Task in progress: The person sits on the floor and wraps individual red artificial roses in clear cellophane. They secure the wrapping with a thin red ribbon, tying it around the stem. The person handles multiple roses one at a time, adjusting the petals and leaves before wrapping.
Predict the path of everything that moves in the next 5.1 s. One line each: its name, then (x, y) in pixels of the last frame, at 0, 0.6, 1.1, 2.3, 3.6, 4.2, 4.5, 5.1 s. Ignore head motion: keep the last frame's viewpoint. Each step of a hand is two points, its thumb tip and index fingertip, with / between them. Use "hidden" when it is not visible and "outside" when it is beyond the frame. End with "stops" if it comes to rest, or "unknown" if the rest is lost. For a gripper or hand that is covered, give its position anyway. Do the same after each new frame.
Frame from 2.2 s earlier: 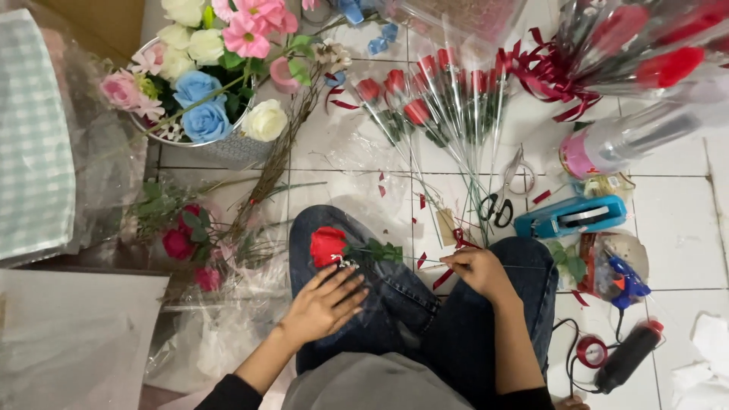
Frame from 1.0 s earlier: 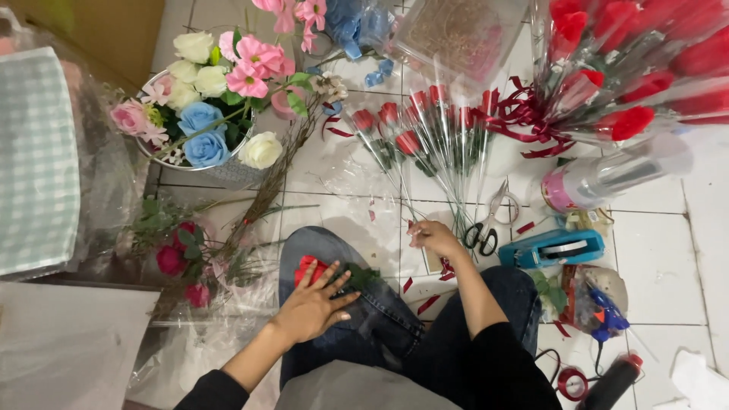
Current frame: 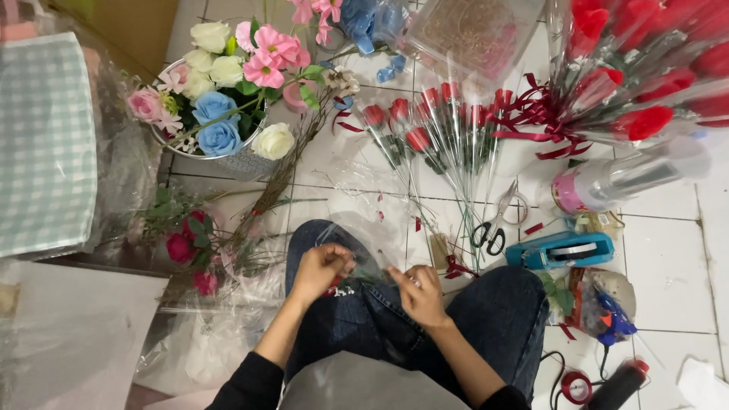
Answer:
red artificial rose: (360, 273) (352, 284) (358, 273) (430, 176) (426, 178) (424, 182) (423, 182) (424, 188)
clear cellophane wrapper: (367, 253) (362, 269) (364, 267) (438, 157) (433, 169) (431, 173) stops
left hand: (347, 261)/(352, 258) (322, 232)/(350, 251) (348, 251)/(348, 244) (448, 224)/(433, 202) (436, 215)/(431, 213) (436, 216)/(430, 213) (436, 216)/(430, 213) (438, 228)/(433, 224)
right hand: (406, 276)/(388, 267) (381, 292)/(367, 283) (377, 296)/(379, 246) (418, 233)/(430, 218) unknown

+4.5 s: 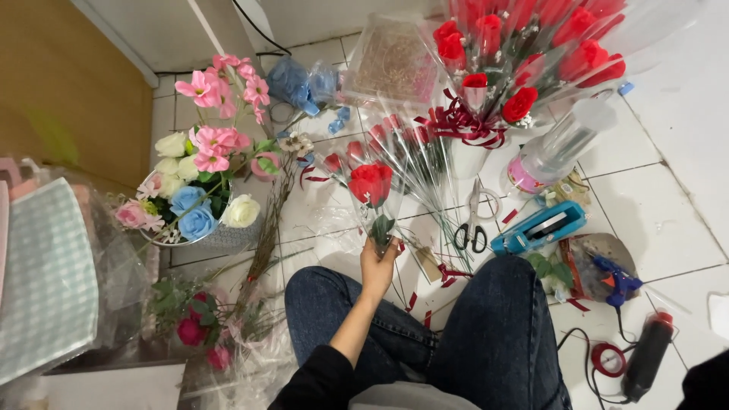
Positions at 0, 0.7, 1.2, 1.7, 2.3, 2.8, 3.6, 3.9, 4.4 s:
red artificial rose: (375, 210) (380, 214) (386, 214) (392, 223) (398, 234) (392, 220) (391, 214) (396, 210) (370, 211)
clear cellophane wrapper: (372, 200) (378, 205) (385, 205) (392, 219) (396, 228) (390, 211) (391, 207) (392, 201) (367, 201)
left hand: (395, 236)/(390, 235) (404, 245)/(399, 243) (413, 259)/(398, 239) (429, 255)/(411, 247) (424, 287)/(420, 278) (419, 277)/(417, 268) (383, 217)/(368, 218) (374, 204)/(365, 186) (391, 234)/(380, 225)

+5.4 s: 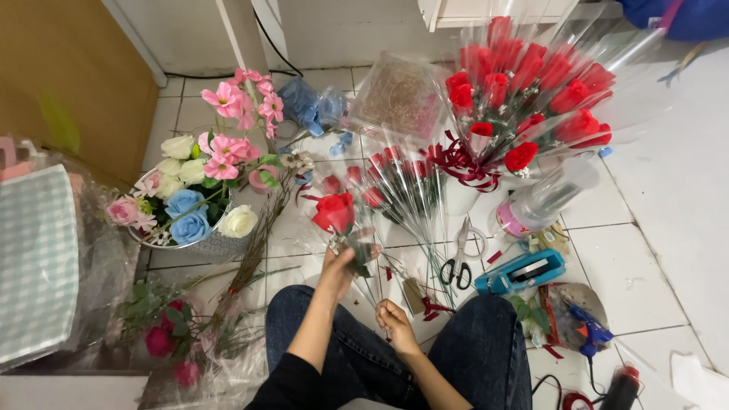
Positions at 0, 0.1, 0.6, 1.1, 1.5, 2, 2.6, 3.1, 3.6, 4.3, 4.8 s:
red artificial rose: (345, 237) (344, 236) (347, 233) (372, 225) (355, 231) (364, 234) (374, 219) (372, 230) (406, 246) (390, 246) (404, 242)
clear cellophane wrapper: (342, 229) (341, 228) (342, 223) (368, 214) (351, 221) (359, 222) (371, 207) (370, 219) (405, 235) (390, 235) (403, 230)
left hand: (357, 251)/(357, 222) (344, 246)/(351, 213) (346, 224)/(337, 204) (353, 234)/(337, 215) (378, 244)/(366, 223) (367, 227)/(351, 196) (365, 236)/(338, 207) (398, 254)/(386, 253) (430, 283)/(424, 270) (387, 291)/(395, 289) (402, 282)/(402, 255)
right hand: (379, 306)/(380, 317) (378, 309)/(380, 318) (385, 304)/(373, 307) (390, 298)/(385, 309) (387, 301)/(383, 315) (391, 301)/(384, 316) (392, 293)/(386, 305) (407, 223)/(410, 210) (386, 203)/(392, 205) (393, 261)/(397, 229) (391, 256)/(398, 253)

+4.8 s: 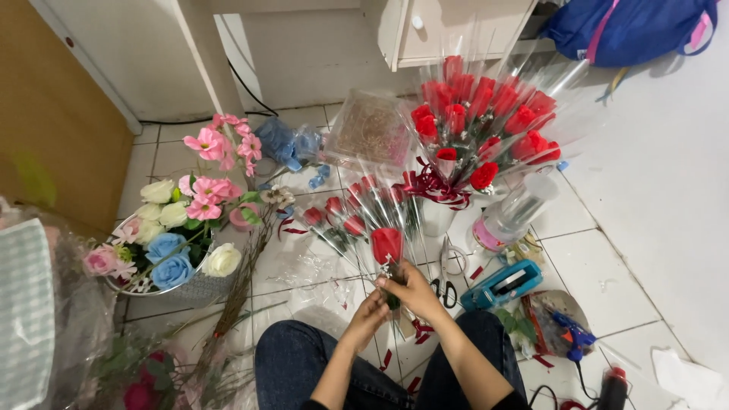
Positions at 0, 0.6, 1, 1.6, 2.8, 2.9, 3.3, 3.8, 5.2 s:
red artificial rose: (390, 265) (374, 256) (357, 245) (361, 249) (375, 264) (372, 261) (376, 261) (385, 245) (355, 229)
clear cellophane wrapper: (387, 254) (371, 243) (353, 229) (356, 232) (373, 247) (370, 245) (375, 245) (386, 228) (351, 212)
left hand: (391, 306)/(389, 279) (383, 288)/(393, 286) (364, 271)/(379, 268) (371, 276)/(380, 274) (385, 320)/(373, 322) (383, 321)/(371, 323) (393, 324)/(400, 305) (382, 313)/(387, 302) (374, 281)/(377, 282)
right hand: (378, 280)/(384, 277) (387, 270)/(382, 252) (380, 327)/(374, 327) (395, 279)/(395, 270) (398, 231)/(412, 209) (381, 275)/(383, 260) (359, 306)/(367, 304) (365, 280)/(373, 291) (381, 315)/(379, 296)

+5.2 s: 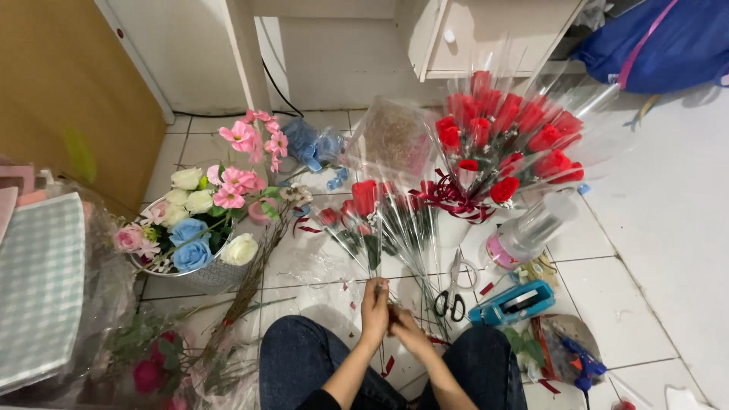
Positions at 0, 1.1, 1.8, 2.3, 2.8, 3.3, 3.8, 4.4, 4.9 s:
red artificial rose: (370, 230) (395, 266) (400, 279) (398, 277) (392, 271) (396, 270) (381, 256) (387, 244) (321, 213)
clear cellophane wrapper: (368, 213) (395, 252) (400, 265) (398, 263) (393, 257) (398, 256) (379, 241) (386, 228) (310, 199)
left hand: (384, 283)/(388, 285) (403, 311)/(406, 311) (414, 332)/(399, 339) (405, 314)/(392, 328) (404, 324)/(384, 326) (404, 324)/(389, 327) (397, 314)/(386, 320) (387, 322)/(387, 328) (355, 253)/(361, 273)
right hand: (389, 318)/(388, 300) (391, 232)/(387, 221) (403, 243)/(387, 244) (406, 255)/(386, 244) (408, 246)/(396, 242) (413, 250)/(381, 239) (375, 279)/(399, 232) (373, 278)/(370, 252) (371, 301)/(370, 299)

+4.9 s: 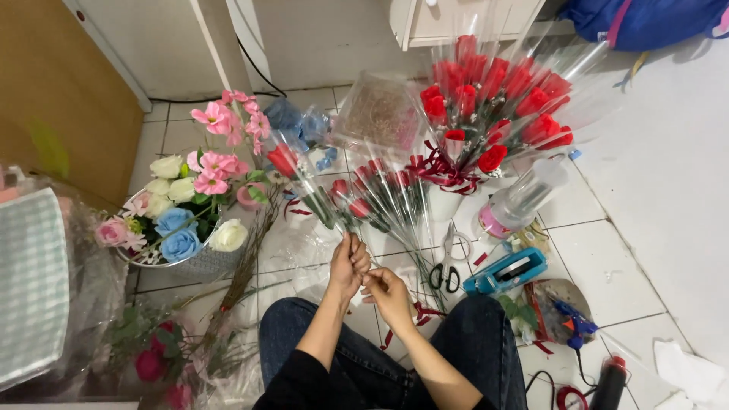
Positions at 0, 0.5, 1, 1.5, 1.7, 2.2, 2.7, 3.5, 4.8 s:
red artificial rose: (310, 194) (314, 198) (322, 191) (326, 189) (325, 192) (339, 190) (382, 205) (383, 212) (395, 226)
clear cellophane wrapper: (298, 180) (302, 185) (311, 175) (318, 172) (316, 175) (332, 172) (382, 185) (385, 192) (399, 206)
left hand: (347, 231)/(354, 251) (346, 235)/(359, 254) (349, 238)/(358, 232) (377, 263)/(373, 260) (375, 263)/(374, 260) (378, 268)/(381, 265) (380, 281)/(384, 285) (377, 287)/(379, 279) (383, 294)/(384, 286)
right hand: (366, 278)/(365, 276) (369, 277)/(369, 272) (373, 273)/(372, 268) (376, 272)/(376, 267) (377, 275)/(379, 272) (375, 274)/(377, 274) (365, 243)/(373, 227) (410, 186)/(423, 164) (396, 183)/(387, 160)

